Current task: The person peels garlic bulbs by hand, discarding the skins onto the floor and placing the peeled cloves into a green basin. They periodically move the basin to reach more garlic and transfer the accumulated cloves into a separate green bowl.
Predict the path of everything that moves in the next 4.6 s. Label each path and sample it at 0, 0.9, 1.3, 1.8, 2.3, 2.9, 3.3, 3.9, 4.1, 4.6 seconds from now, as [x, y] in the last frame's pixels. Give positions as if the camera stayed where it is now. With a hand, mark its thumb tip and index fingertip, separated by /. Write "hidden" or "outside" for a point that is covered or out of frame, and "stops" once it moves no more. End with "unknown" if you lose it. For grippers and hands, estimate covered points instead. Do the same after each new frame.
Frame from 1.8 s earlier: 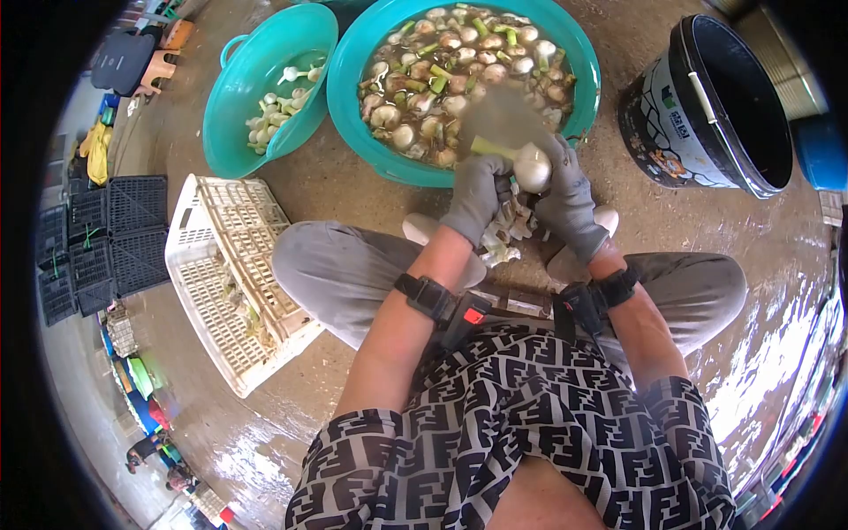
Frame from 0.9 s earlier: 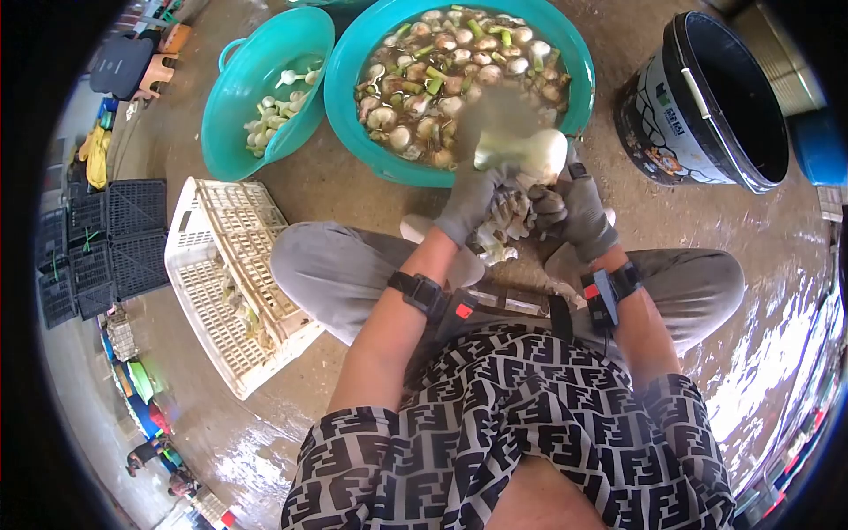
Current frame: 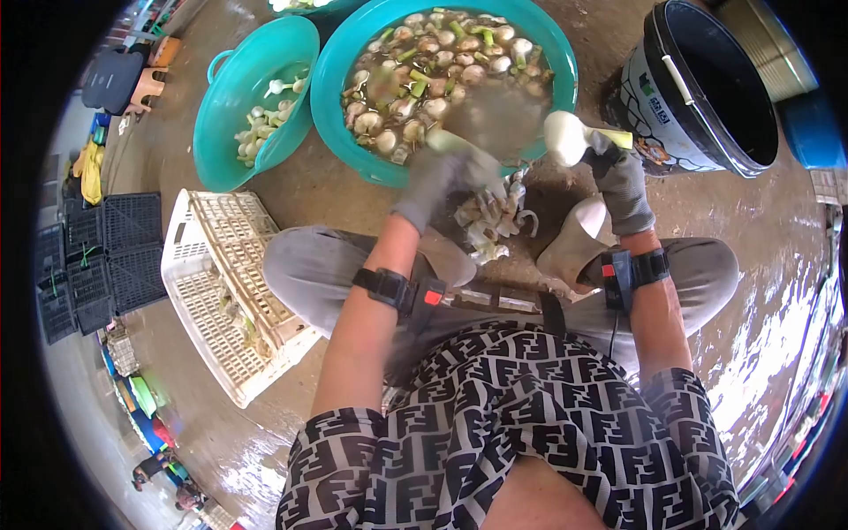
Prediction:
large garlic bulb with green stalk: [570, 138] [527, 176] [560, 136] [548, 148] [652, 64] hidden hidden hidden hidden hidden
small garlic bulb with green stalk: hidden hidden hidden hidden hidden hidden hidden [500, 156] [495, 154] [485, 146]
left hand: [463, 150]/[461, 144] [496, 174]/[485, 169] [481, 156]/[475, 159] [479, 114]/[494, 131] [489, 166]/[475, 149] [442, 155]/[416, 151] [471, 156]/[454, 121] [517, 174]/[493, 127] [510, 165]/[489, 126] [463, 131]/[487, 146]
right hand: [585, 147]/[584, 136] [548, 185]/[545, 160] [581, 143]/[574, 139] [581, 143]/[568, 145] [652, 92]/[639, 87] [477, 159]/[474, 149] [505, 162]/[506, 143] [508, 148]/[510, 153] [515, 161]/[513, 155] [516, 168]/[511, 157]

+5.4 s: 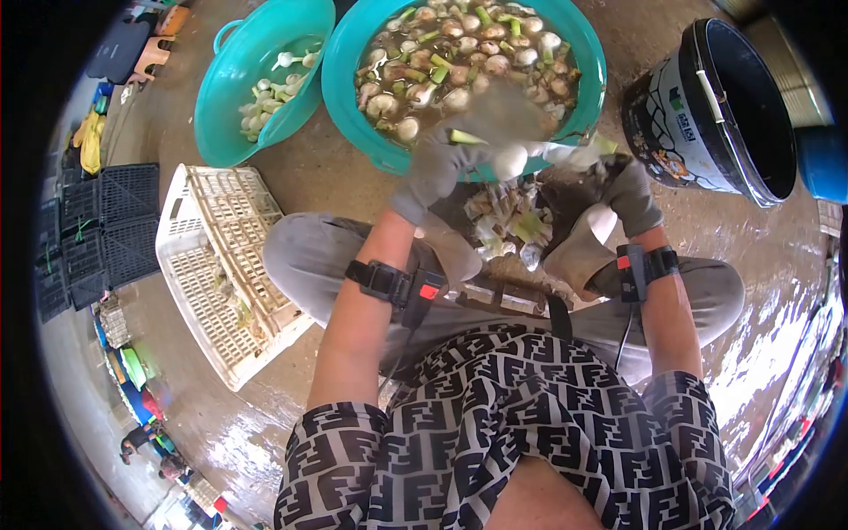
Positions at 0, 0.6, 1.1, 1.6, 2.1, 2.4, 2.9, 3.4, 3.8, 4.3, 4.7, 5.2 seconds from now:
garlic bulb with pale stalk: hidden hidden [439, 121] [428, 122] [427, 117] [434, 118] [455, 133] [426, 107] [433, 124] hidden hidden hidden
garlic bulb with thin stalk: hidden hidden hidden hidden hidden hidden hidden hidden hidden hidden [522, 122] [468, 121]
left hand: [486, 147]/[488, 135] [326, 69]/[338, 66] [439, 142]/[424, 91] [444, 147]/[422, 90] [395, 93]/[433, 98] [403, 93]/[433, 106] [441, 104]/[446, 108] [385, 93]/[401, 97] [415, 105]/[427, 111] [412, 86]/[430, 89] [445, 96]/[444, 94] [484, 146]/[461, 98]
right hand: [587, 177]/[590, 176] [470, 147]/[468, 133] [463, 111]/[455, 104] [443, 105]/[445, 111] [456, 121]/[456, 111] [481, 137]/[471, 119] [493, 145]/[494, 131] [543, 162]/[545, 133] [497, 156]/[493, 147] [549, 94]/[552, 92] [524, 110]/[528, 105] [480, 112]/[485, 114]

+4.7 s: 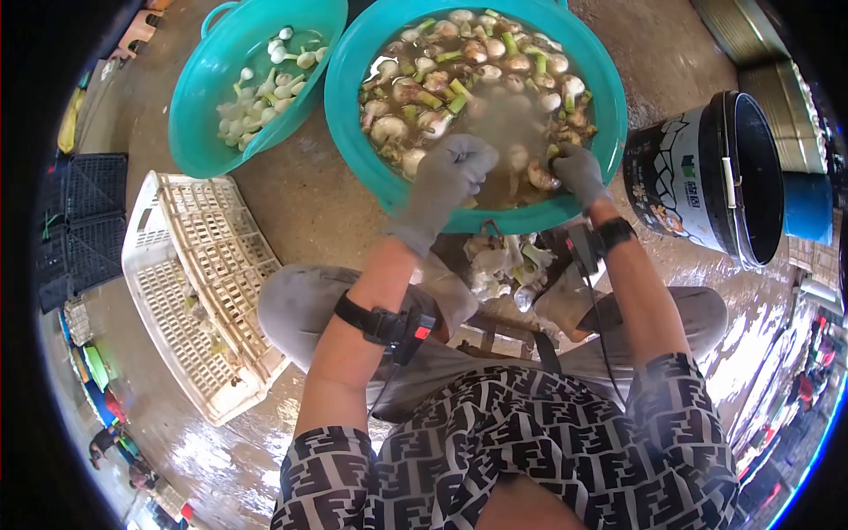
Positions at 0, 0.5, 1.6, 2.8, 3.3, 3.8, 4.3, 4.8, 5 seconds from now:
garlic bulb with thin stalk: [543, 174] [510, 185] [501, 197] [533, 205] [514, 208] [538, 199] [740, 173] [541, 199] [548, 195]
left hand: [496, 157]/[485, 146] [523, 215]/[504, 155] [486, 156]/[483, 166] [517, 183]/[534, 179] [514, 179]/[518, 184] [524, 184]/[518, 178] [525, 223]/[530, 207] [536, 183]/[534, 157] [522, 169]/[525, 163]
right hand: [549, 163]/[550, 156] [528, 180]/[527, 177] [522, 217]/[520, 198] [580, 206]/[563, 192] [532, 223]/[536, 214] [556, 213]/[563, 203] [718, 195]/[713, 187] [565, 208]/[567, 187] [574, 209]/[575, 191]

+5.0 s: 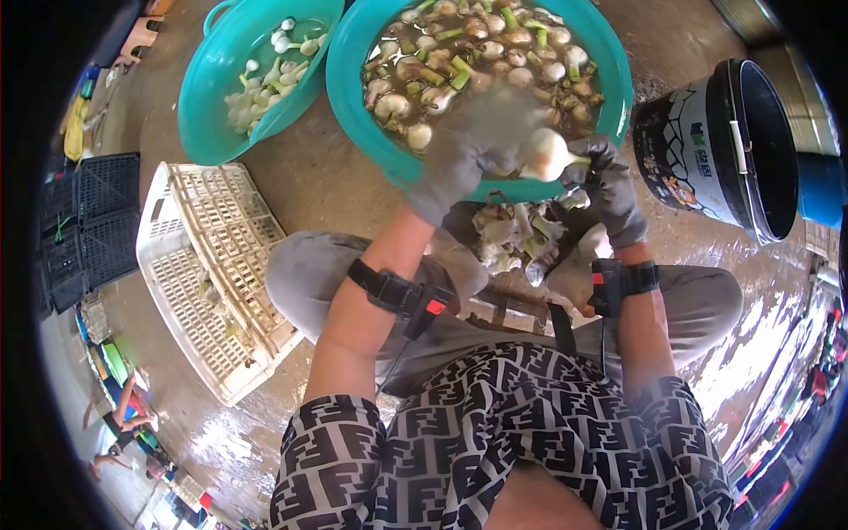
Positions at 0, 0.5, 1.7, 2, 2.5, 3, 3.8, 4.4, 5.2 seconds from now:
garlic bulb with thick green stalk: hidden hidden [516, 140] [506, 135] [500, 135] [499, 136] [464, 120] [494, 140] [743, 143]
left hand: [515, 127]/[519, 122] [536, 215]/[539, 205] [537, 176]/[513, 109] [530, 162]/[511, 111] [486, 118]/[506, 133] [471, 110]/[486, 123] [427, 109]/[442, 115] [469, 134]/[460, 139] [451, 104]/[466, 94]
right hand: [575, 170]/[575, 152] [583, 130]/[578, 103] [527, 152]/[525, 129] [538, 157]/[525, 133] [526, 156]/[524, 141] [536, 165]/[527, 152] [580, 194]/[584, 174] [528, 155]/[524, 149] [703, 134]/[689, 111]

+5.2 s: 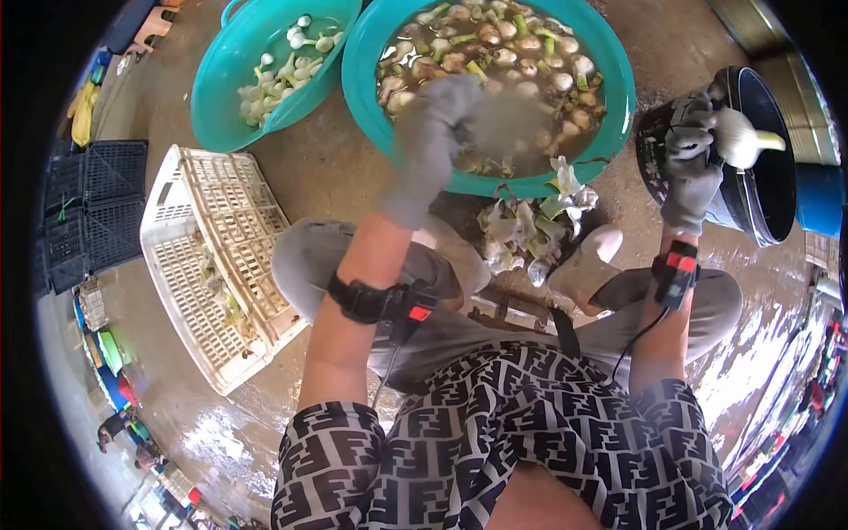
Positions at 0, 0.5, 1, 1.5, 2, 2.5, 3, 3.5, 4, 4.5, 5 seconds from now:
garlic bulb with short stalk: hidden [508, 144] [526, 146] [528, 147] [523, 151] [506, 165] [517, 148] [519, 157] [529, 164] [467, 122] [505, 160]
left hand: [466, 92]/[479, 86] [473, 104]/[469, 94] [540, 167]/[526, 116] [547, 174]/[530, 121] [514, 128]/[519, 128] [500, 124]/[517, 158] [530, 147]/[513, 136] [525, 134]/[506, 140] [511, 136]/[506, 138] [444, 108]/[460, 115] [481, 132]/[492, 143]
right hand: [700, 130]/[686, 109] [512, 158]/[515, 151] [545, 133]/[538, 143] [548, 140]/[537, 143] [538, 158]/[531, 152] [544, 179]/[536, 159] [534, 168]/[528, 157] [532, 168]/[533, 159] [566, 196]/[564, 177] [574, 208]/[576, 187] [519, 174]/[521, 175]

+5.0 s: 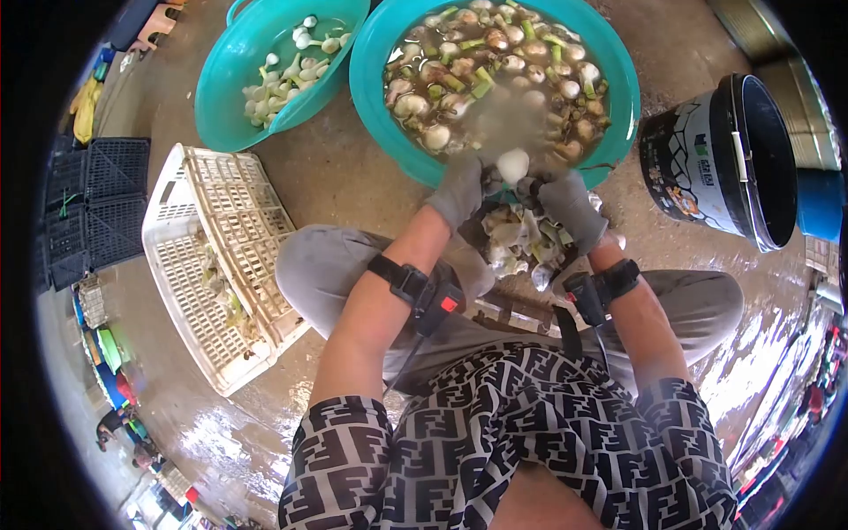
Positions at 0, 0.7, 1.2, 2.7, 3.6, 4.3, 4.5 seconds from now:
small garlic bulb with green stalk: hidden hidden [523, 163] [497, 125] hidden hidden hidden
left hand: [490, 137]/[501, 148] [459, 102]/[464, 104] [538, 181]/[524, 138] [484, 124]/[495, 111] [435, 95]/[454, 95] [522, 175]/[515, 116] [512, 168]/[512, 106]
right hand: [527, 180]/[529, 181] [531, 155]/[534, 144] [534, 178]/[535, 163] [578, 210]/[579, 203] [558, 147]/[560, 138] [548, 167]/[541, 158] [560, 185]/[553, 179]

